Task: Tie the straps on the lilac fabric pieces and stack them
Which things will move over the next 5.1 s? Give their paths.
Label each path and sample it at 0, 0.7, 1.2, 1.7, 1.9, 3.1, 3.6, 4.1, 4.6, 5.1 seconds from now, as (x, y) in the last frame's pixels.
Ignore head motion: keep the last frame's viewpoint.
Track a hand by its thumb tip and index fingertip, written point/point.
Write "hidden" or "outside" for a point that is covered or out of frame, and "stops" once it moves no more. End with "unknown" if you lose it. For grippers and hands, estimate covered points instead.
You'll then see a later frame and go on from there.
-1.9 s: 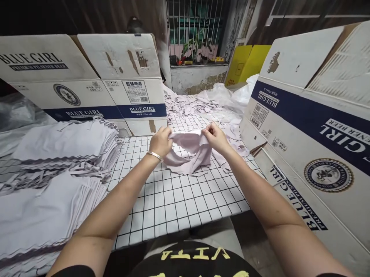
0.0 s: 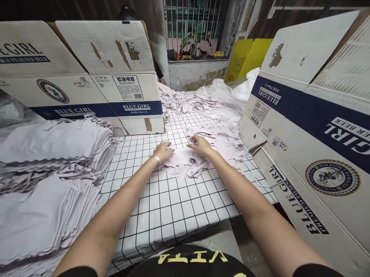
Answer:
lilac fabric piece with straps: (184, 159) (191, 142) (186, 167) (182, 146) (172, 120) (124, 130) (147, 113) (179, 163) (181, 197) (176, 198)
left hand: (175, 152)/(173, 145) (183, 121)/(178, 118) (181, 170)/(173, 166) (142, 135)/(142, 133) (134, 104)/(130, 101) (119, 81)/(121, 79) (114, 80)/(112, 77) (145, 175)/(152, 171) (147, 226)/(150, 214) (155, 163)/(154, 165)
right hand: (187, 147)/(191, 143) (193, 113)/(192, 106) (194, 173)/(200, 162) (217, 131)/(224, 127) (207, 106)/(212, 98) (147, 131)/(153, 121) (183, 122)/(180, 117) (216, 164)/(211, 162) (226, 205)/(219, 198) (166, 153)/(168, 153)

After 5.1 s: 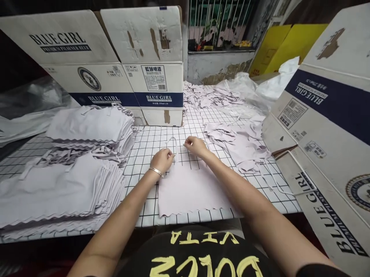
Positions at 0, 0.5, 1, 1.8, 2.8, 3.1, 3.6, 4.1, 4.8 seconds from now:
lilac fabric piece with straps: (191, 189) (190, 191) (186, 190) (189, 195) (190, 195) (195, 187) (192, 183) (196, 189) (199, 190)
left hand: (173, 154)/(171, 156) (171, 140)/(168, 140) (174, 155)/(172, 161) (177, 184)/(174, 183) (177, 181)/(175, 184) (175, 173)/(172, 167) (218, 196)/(217, 193) (211, 179)/(208, 175) (224, 168)/(214, 161)
right hand: (184, 146)/(186, 146) (176, 136)/(179, 141) (178, 156)/(181, 158) (182, 171)/(185, 169) (173, 178)/(177, 175) (204, 143)/(206, 144) (203, 130)/(207, 130) (223, 129)/(224, 123) (246, 164)/(247, 154)

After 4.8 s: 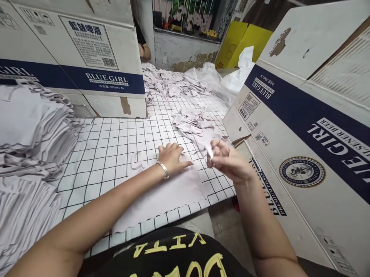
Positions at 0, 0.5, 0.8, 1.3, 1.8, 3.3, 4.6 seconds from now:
lilac fabric piece with straps: (165, 192) (168, 192) (169, 191) (168, 189) (163, 193) (156, 192) (81, 213)
left hand: (192, 162)/(183, 155) (186, 157)/(187, 159) (184, 153)/(185, 154) (174, 175)/(167, 171) (170, 179)/(167, 177) (120, 201)/(113, 201) unknown
right hand: (210, 160)/(212, 148) (216, 217)/(220, 202) (214, 216)/(220, 204) (191, 136)/(199, 133) (177, 164)/(184, 157) (197, 183)/(206, 184) (142, 141)/(151, 135)

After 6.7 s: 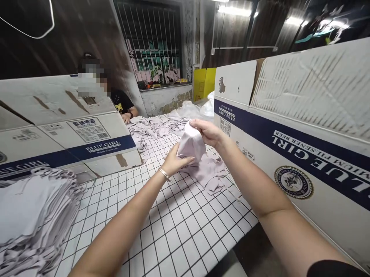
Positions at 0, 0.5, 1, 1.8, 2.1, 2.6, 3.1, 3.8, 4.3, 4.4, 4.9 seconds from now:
lilac fabric piece with straps: (191, 145) (159, 198) (156, 189) (184, 230) (195, 228) (188, 209) (165, 175) (118, 171) (120, 155) (115, 168) (125, 164)
left hand: (192, 157)/(187, 148) (144, 189)/(153, 191) (138, 172)/(143, 163) (156, 248)/(168, 233) (186, 243)/(190, 213) (180, 185)/(185, 185) (138, 147)/(143, 144) (97, 139)/(90, 133) (82, 136)/(78, 138) (99, 139)/(96, 137) (87, 133)/(82, 129)
right hand: (190, 124)/(192, 124) (172, 152)/(172, 153) (161, 146)/(166, 144) (209, 236)/(212, 225) (214, 222)/(216, 210) (194, 186)/(207, 166) (180, 187)/(183, 167) (145, 162)/(140, 151) (146, 141)/(148, 127) (118, 144)/(125, 126) (149, 162)/(149, 158)

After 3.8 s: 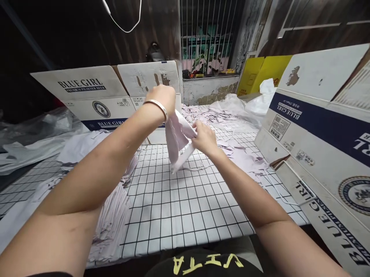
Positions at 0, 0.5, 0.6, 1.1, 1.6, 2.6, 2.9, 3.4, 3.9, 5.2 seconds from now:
lilac fabric piece with straps: (178, 138) (180, 127) (177, 135) (180, 136) (187, 110) (195, 207) (197, 207) (194, 206) (191, 210) (191, 210)
left hand: (173, 110)/(169, 106) (163, 107)/(160, 108) (173, 111)/(171, 109) (167, 105)/(163, 102) (156, 106)/(149, 111) (174, 163)/(168, 167) (169, 154)/(167, 157) (182, 188)/(183, 191) (177, 172)/(182, 177) (181, 200)/(178, 202)
right hand: (196, 138)/(194, 128) (201, 121)/(204, 110) (183, 118)/(190, 105) (195, 140)/(195, 137) (221, 109)/(224, 104) (207, 196)/(207, 189) (189, 170)/(193, 169) (166, 150)/(169, 151) (186, 205)/(180, 198) (178, 189)/(181, 189)

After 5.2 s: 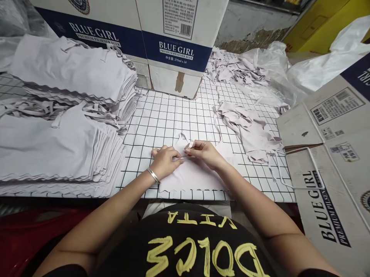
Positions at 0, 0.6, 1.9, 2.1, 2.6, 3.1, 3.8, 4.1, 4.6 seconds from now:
lilac fabric piece with straps: (195, 173) (195, 173) (195, 170) (197, 169) (207, 169) (199, 173) (210, 174) (215, 177) (213, 179)
left hand: (184, 161)/(181, 162) (183, 160)/(178, 162) (180, 193)/(189, 179) (180, 192)/(190, 179) (210, 179)/(215, 175) (226, 125)/(223, 124) (268, 85)/(263, 95) (295, 101)/(299, 100) (274, 126)/(278, 128)
right hand: (186, 151)/(188, 151) (181, 156)/(189, 158) (179, 133)/(184, 126) (177, 124)/(180, 117) (230, 114)/(235, 117) (208, 159)/(211, 159) (231, 142)/(231, 145) (270, 115)/(255, 126) (274, 133)/(266, 136)

